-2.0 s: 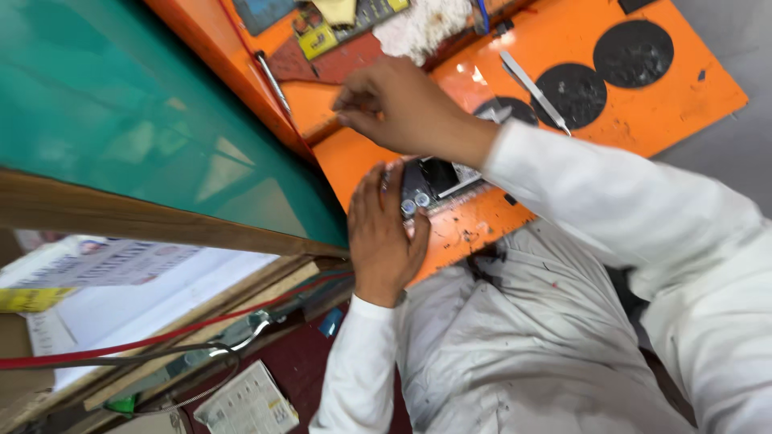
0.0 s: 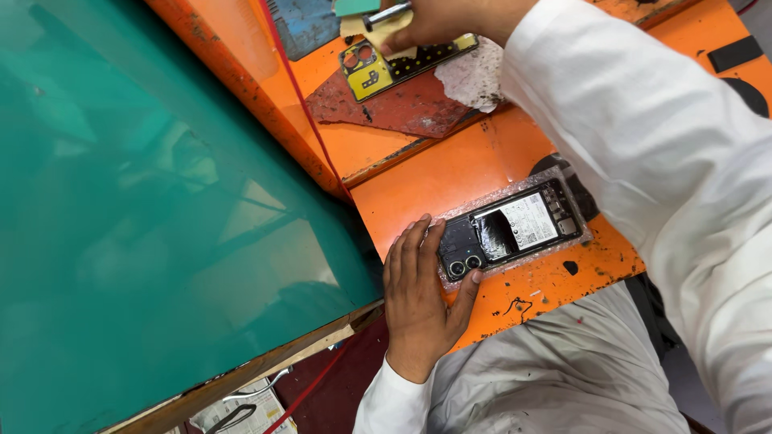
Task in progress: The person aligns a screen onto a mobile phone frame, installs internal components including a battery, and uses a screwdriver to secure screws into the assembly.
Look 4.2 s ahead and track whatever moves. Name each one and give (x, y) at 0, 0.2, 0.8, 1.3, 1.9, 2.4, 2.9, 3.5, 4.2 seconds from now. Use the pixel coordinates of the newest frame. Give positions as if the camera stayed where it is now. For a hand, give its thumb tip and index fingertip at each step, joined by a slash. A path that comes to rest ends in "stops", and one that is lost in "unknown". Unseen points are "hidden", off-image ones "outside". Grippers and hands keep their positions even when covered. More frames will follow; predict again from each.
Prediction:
metal precision screwdriver: (391, 14) (382, 12) (453, 28) (589, 57) (687, 208) (660, 230) (653, 224) (659, 222) (645, 298)
yellow and black phone-shaped screw holder: (408, 60) (408, 60) (408, 60) (408, 60) (408, 60) (413, 36) (448, 73) (473, 72) (467, 108)
pale yellow cloth: (380, 35) (368, 27) (344, 31) (320, 35) stops
left hand: (474, 271)/(435, 223) (472, 271)/(434, 223) (473, 272)/(437, 225) (464, 275)/(421, 222) (463, 257)/(438, 211) (412, 82)/outside (445, 114)/(428, 48) (511, 62)/(503, 55) (456, 343)/(437, 339)
right hand: (379, 40)/(387, 14) (387, 32)/(397, 14) outside (554, 99)/(523, 115) (718, 183)/(631, 197) (650, 215)/(606, 214) (634, 210)/(595, 215) (640, 204)/(600, 211) (596, 285)/(595, 267)

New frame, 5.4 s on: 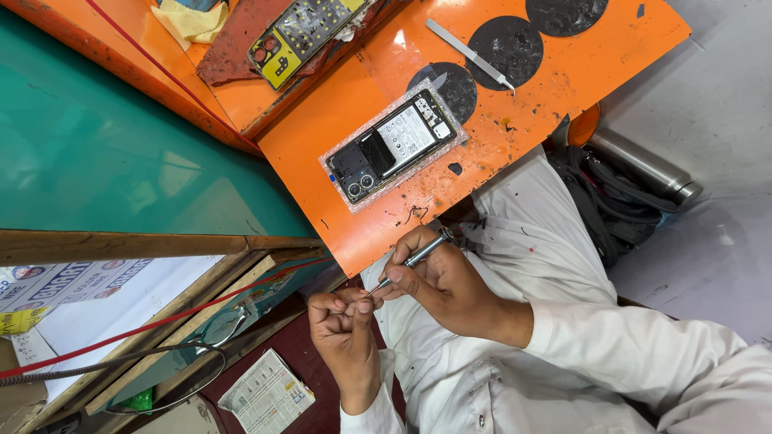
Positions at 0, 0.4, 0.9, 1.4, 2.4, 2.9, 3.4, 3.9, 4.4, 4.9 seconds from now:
metal precision screwdriver: (411, 259) (411, 256) (416, 234) (478, 104) (449, 93) (438, 97) (431, 99) (445, 92) (436, 91) (437, 81)
left hand: (364, 301)/(342, 305) (367, 296)/(345, 303) (378, 273)/(345, 273) (396, 198)/(342, 163) (394, 197)/(348, 165) (388, 195)/(350, 166) (384, 191)/(349, 164) (381, 191)/(348, 164) (375, 191)/(345, 165) (375, 191)/(340, 164)
right hand: (393, 274)/(394, 266) (391, 269)/(396, 261) (399, 256)/(398, 242) (456, 121)/(459, 115) (432, 121)/(446, 50) (423, 111)/(432, 82) (427, 116)/(421, 89) (440, 102)/(441, 72) (432, 111)/(434, 82) (436, 91)/(435, 53)

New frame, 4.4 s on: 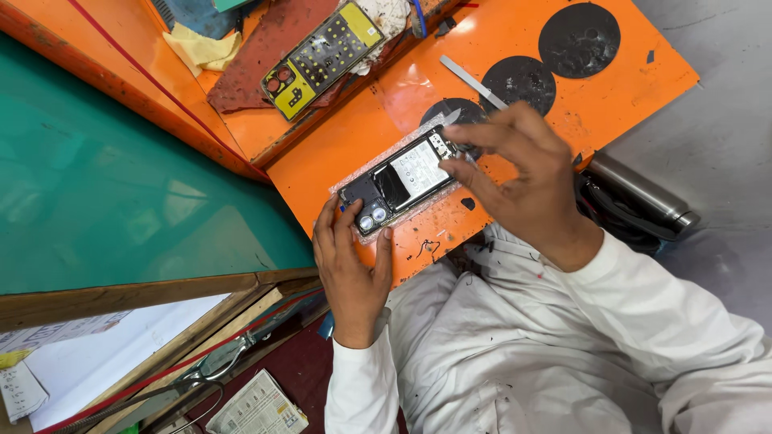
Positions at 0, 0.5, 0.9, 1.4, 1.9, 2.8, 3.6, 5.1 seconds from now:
metal precision screwdriver: (456, 142) (456, 131) (318, 67) (291, 61) (404, 272) (486, 344) (443, 227) (470, 105)
left hand: (386, 229)/(357, 203) (387, 229)/(352, 202) (386, 231)/(345, 206) (386, 232)/(345, 206) (372, 303)/(363, 287) (364, 288)/(362, 280) (388, 239)/(382, 239) (393, 235)/(368, 221)
right hand: (451, 160)/(455, 135) (454, 140)/(456, 106) (328, 81)/(301, 46) (296, 76)/(283, 59) (378, 281)/(368, 223) (462, 328)/(425, 307) (418, 238)/(425, 221) (452, 127)/(456, 118)

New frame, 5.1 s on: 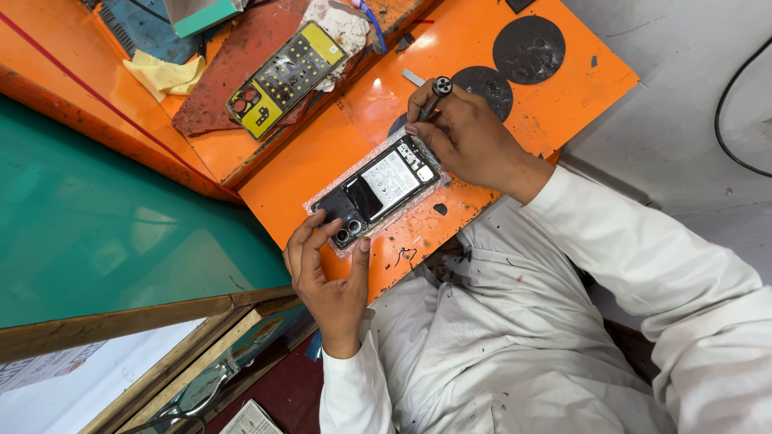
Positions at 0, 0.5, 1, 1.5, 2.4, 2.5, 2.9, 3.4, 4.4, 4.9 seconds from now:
metal precision screwdriver: (428, 106) (414, 105) (393, 101) (405, 94) (407, 96) (420, 106) (413, 103) (398, 111) (325, 89) (398, 252)
left hand: (366, 238)/(340, 226) (367, 236)/(343, 222) (366, 235)/(340, 220) (367, 235)/(333, 217) (370, 237)/(334, 218) (370, 237)/(334, 219) (368, 238)/(334, 221) (368, 239)/(334, 223) (366, 239)/(341, 225) (367, 254)/(358, 246)
right hand: (413, 128)/(416, 119) (403, 130)/(406, 118) (390, 131)/(388, 47) (397, 103)/(404, 71) (397, 99)/(405, 74) (396, 98)/(408, 75) (397, 105)/(409, 79) (384, 113)/(391, 83) (318, 111)/(300, 74) (374, 258)/(354, 222)

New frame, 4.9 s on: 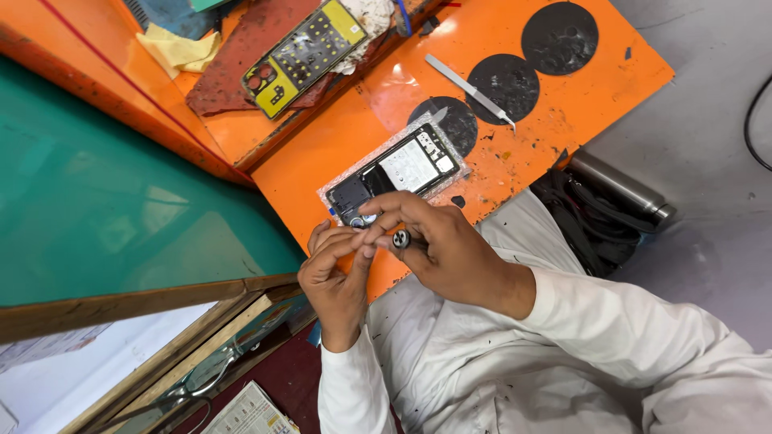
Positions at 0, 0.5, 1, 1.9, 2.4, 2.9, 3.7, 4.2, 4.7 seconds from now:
metal precision screwdriver: (409, 242) (428, 240) (408, 218) (413, 215) (478, 143) (481, 147) (462, 133) (463, 137) (462, 129)
left hand: (376, 243)/(367, 235) (353, 239)/(352, 239) (351, 241)/(351, 238) (360, 239)/(352, 237) (381, 231)/(348, 210) (382, 231)/(352, 211) (382, 230)/(355, 213) (381, 230)/(355, 213) (428, 257)/(398, 223)
right hand: (384, 248)/(365, 211) (422, 212)/(391, 223) (384, 233)/(385, 219) (387, 233)/(392, 221) (449, 165)/(450, 158) (461, 164)/(463, 156) (443, 162)/(465, 92) (449, 149)/(452, 109) (447, 148)/(459, 115)

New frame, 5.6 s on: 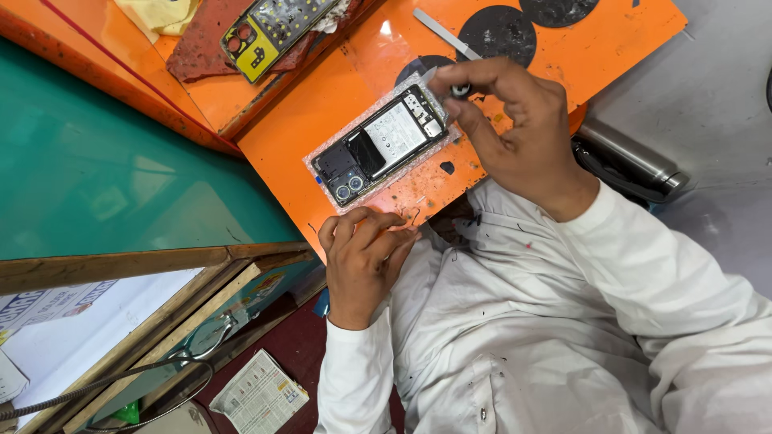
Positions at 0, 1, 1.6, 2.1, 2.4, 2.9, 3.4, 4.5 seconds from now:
metal precision screwdriver: (456, 101) (444, 98) (438, 108) (442, 107) (462, 94) (489, 71) (493, 84) (498, 96)
left hand: (417, 237)/(408, 230) (419, 236)/(405, 234) (403, 246)/(383, 242) (395, 226)/(378, 214) (394, 227)/(378, 214) (452, 139)/(450, 131) (449, 125)/(437, 131) (449, 142)/(439, 126)
right hand: (436, 113)/(452, 89) (440, 103)/(430, 71) (435, 111)/(424, 89) (435, 118)/(420, 89) (458, 88)/(456, 50) (491, 75)/(488, 42) (480, 84)/(476, 56) (477, 96)/(481, 56)

